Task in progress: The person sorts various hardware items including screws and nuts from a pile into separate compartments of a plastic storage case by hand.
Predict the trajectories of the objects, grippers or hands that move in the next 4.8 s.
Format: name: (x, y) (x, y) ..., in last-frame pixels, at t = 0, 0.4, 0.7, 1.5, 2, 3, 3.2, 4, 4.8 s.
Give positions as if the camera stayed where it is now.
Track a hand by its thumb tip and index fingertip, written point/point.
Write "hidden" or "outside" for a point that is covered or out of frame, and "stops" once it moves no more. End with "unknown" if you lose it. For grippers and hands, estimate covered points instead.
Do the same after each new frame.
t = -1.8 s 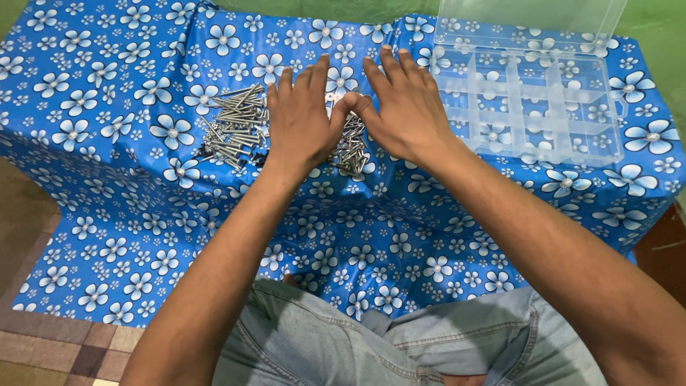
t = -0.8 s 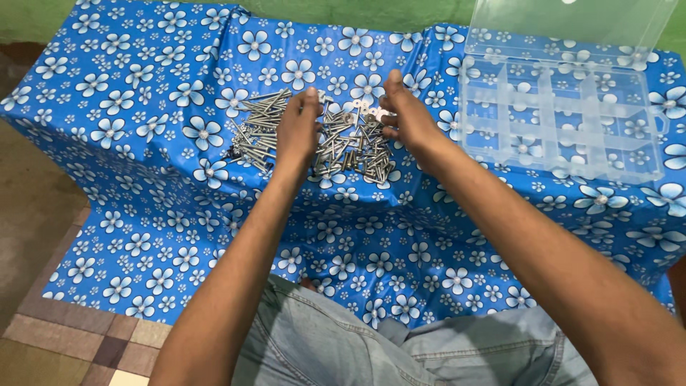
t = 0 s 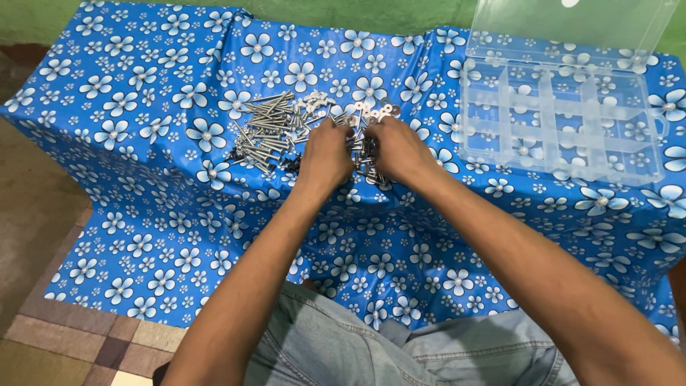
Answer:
pile of short silver screws: (362, 150) (358, 148) (359, 149) (396, 150) stops
small silver washer: hidden hidden hidden hidden (379, 122) (506, 68) (500, 70) (476, 75) (476, 75)
dark brown washer: hidden hidden hidden hidden hidden hidden (401, 111) (394, 110) (410, 99)
left hand: (340, 153)/(350, 134) (333, 142)/(337, 126) (358, 156)/(355, 142) (365, 147)/(363, 136) (372, 146)/(371, 130) (417, 125)/(418, 110) (388, 126)/(390, 107) (364, 134)/(364, 117) (379, 132)/(378, 115)
right hand: (384, 155)/(367, 136) (383, 136)/(368, 120) (390, 139)/(365, 108) (376, 124)/(371, 121) (381, 118)/(379, 113) (512, 72)/(508, 61) (455, 96)/(450, 85) (404, 110)/(397, 107) (413, 101)/(413, 96)

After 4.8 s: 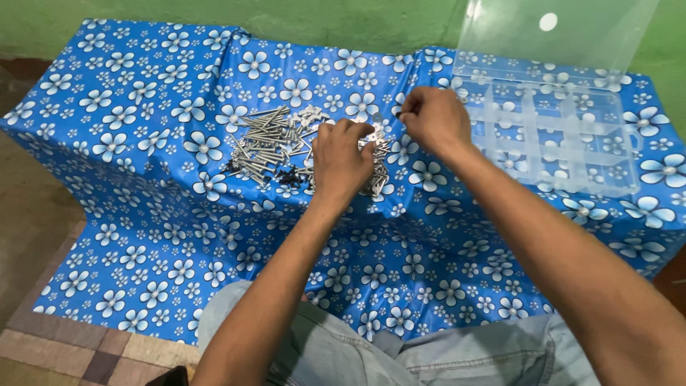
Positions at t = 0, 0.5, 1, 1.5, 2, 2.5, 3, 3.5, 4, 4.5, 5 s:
dark brown washer: (402, 115) (463, 101) (472, 102) (480, 104) stops
small silver washer: hidden hidden hidden (378, 130) (385, 124) (393, 116) (462, 87) (488, 86) (477, 91) (466, 96) (466, 96)
left hand: (373, 146)/(372, 130) (393, 145)/(391, 129) (384, 150)/(381, 134) (382, 155)/(378, 137) (379, 151)/(375, 133) (390, 119)/(389, 110) (458, 92)/(453, 82) (479, 85)/(483, 77) (411, 88)/(415, 82) (357, 109)/(365, 102) (366, 121)/(366, 115)
right hand: (405, 117)/(405, 113) (480, 88)/(477, 79) (426, 106)/(418, 100) (386, 128)/(375, 118) (385, 131)/(387, 119) (400, 112)/(398, 108) (471, 94)/(470, 82) (493, 90)/(493, 83) (449, 93)/(444, 85) (389, 128)/(381, 119) (388, 130)/(387, 124)

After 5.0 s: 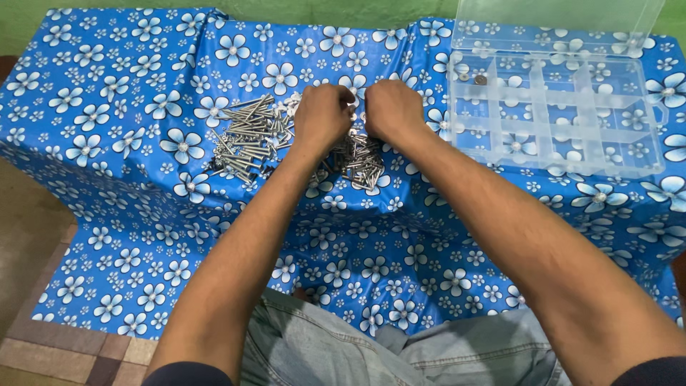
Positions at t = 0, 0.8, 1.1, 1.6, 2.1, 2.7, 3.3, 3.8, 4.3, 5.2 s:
shiny metal washer: hidden (365, 95) (384, 77) (469, 60) (500, 75) (491, 75) (482, 71) stops
left hand: (353, 109)/(352, 102) (361, 98)/(366, 91) (381, 76)/(386, 66) (464, 63)/(465, 45) (484, 73)/(489, 59) (487, 78)/(486, 69) (487, 91)/(489, 78) (448, 89)/(454, 64) (400, 83)/(401, 59) (340, 99)/(343, 85)
right hand: (378, 116)/(378, 109) (368, 99)/(374, 94) (388, 78)/(390, 71) (476, 59)/(473, 51) (518, 58)/(512, 51) (501, 73)/(496, 66) (506, 82)/(501, 74) (459, 79)/(456, 71) (407, 76)/(404, 67) (354, 104)/(345, 98)

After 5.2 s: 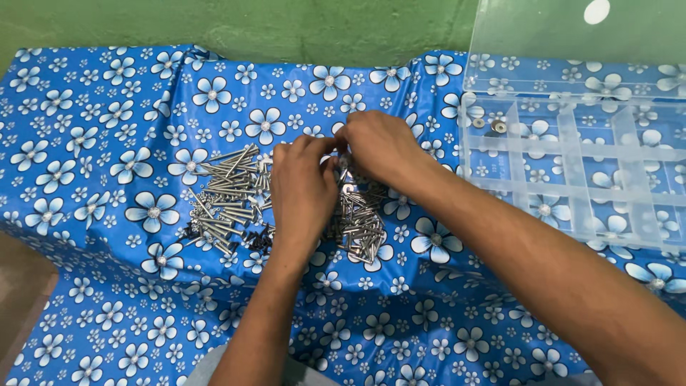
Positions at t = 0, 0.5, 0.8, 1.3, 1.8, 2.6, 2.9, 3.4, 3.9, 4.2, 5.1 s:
small silver washer: hidden hidden (359, 148) (412, 134) (520, 109) hidden hidden hidden hidden hidden hidden
left hand: (333, 159)/(336, 144) (344, 163)/(343, 139) (356, 156)/(359, 142) (396, 173)/(405, 132) (441, 199)/(455, 150) (419, 187)/(429, 148) (395, 173)/(395, 140) (328, 164)/(331, 128) (317, 168)/(327, 132) (324, 167)/(331, 131) (387, 183)/(399, 152)
right hand: (350, 155)/(340, 148) (359, 153)/(358, 146) (365, 147)/(366, 141) (415, 135)/(413, 126) (525, 111)/(523, 103) (447, 139)/(444, 130) (403, 145)/(399, 141) (373, 161)/(357, 146) (337, 161)/(338, 158) (336, 166)/(343, 156) (489, 104)/(487, 97)

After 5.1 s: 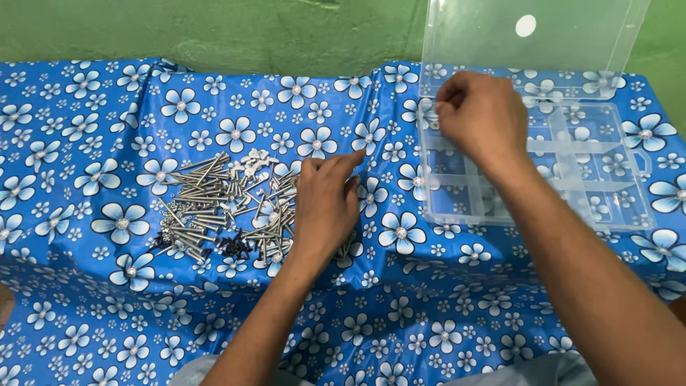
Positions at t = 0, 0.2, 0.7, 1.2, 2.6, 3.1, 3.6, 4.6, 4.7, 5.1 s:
flat metal washer: (437, 104) (447, 100) (445, 125) stops
flat metal washer: hidden hidden hidden hidden hidden (331, 177) (329, 172) (396, 144) (403, 141) (435, 128)
small silver washer: hidden hidden hidden hidden hidden hidden hidden (341, 176) (341, 176) (322, 178)
left hand: (354, 184)/(363, 153) (350, 182)/(359, 151) (325, 187)/(333, 138) (320, 184)/(328, 135) (339, 188)/(348, 153) (321, 185)/(326, 148) (320, 184)/(325, 145) (327, 186)/(341, 153) (325, 186)/(339, 155) (312, 177)/(314, 165)
right hand: (443, 107)/(441, 100) (451, 101)/(450, 97) (360, 171)/(347, 167) (352, 175)/(349, 172) (431, 113)/(429, 107) (348, 180)/(339, 172) (342, 175)/(338, 168) (407, 119)/(409, 114) (382, 135)/(381, 128) (336, 182)/(328, 172)

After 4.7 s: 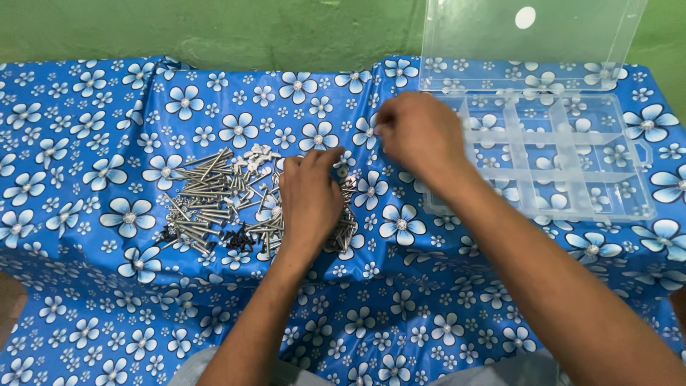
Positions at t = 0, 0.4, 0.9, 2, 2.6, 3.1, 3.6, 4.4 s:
flat metal washer: (403, 135) (434, 122) stops
small silver washer: (342, 170) (323, 172) hidden (387, 145) (446, 107) hidden hidden hidden
left hand: (326, 180)/(340, 149) (314, 172)/(316, 159) (316, 174)/(319, 161) (349, 181)/(363, 148) (343, 180)/(355, 143) (311, 165)/(322, 127) (315, 166)/(321, 131) (343, 184)/(338, 173)
right hand: (382, 129)/(381, 122) (337, 176)/(329, 167) (330, 168)/(332, 167) (388, 141)/(392, 134) (447, 111)/(444, 99) (351, 170)/(338, 171) (345, 168)/(342, 170) (355, 165)/(353, 158)

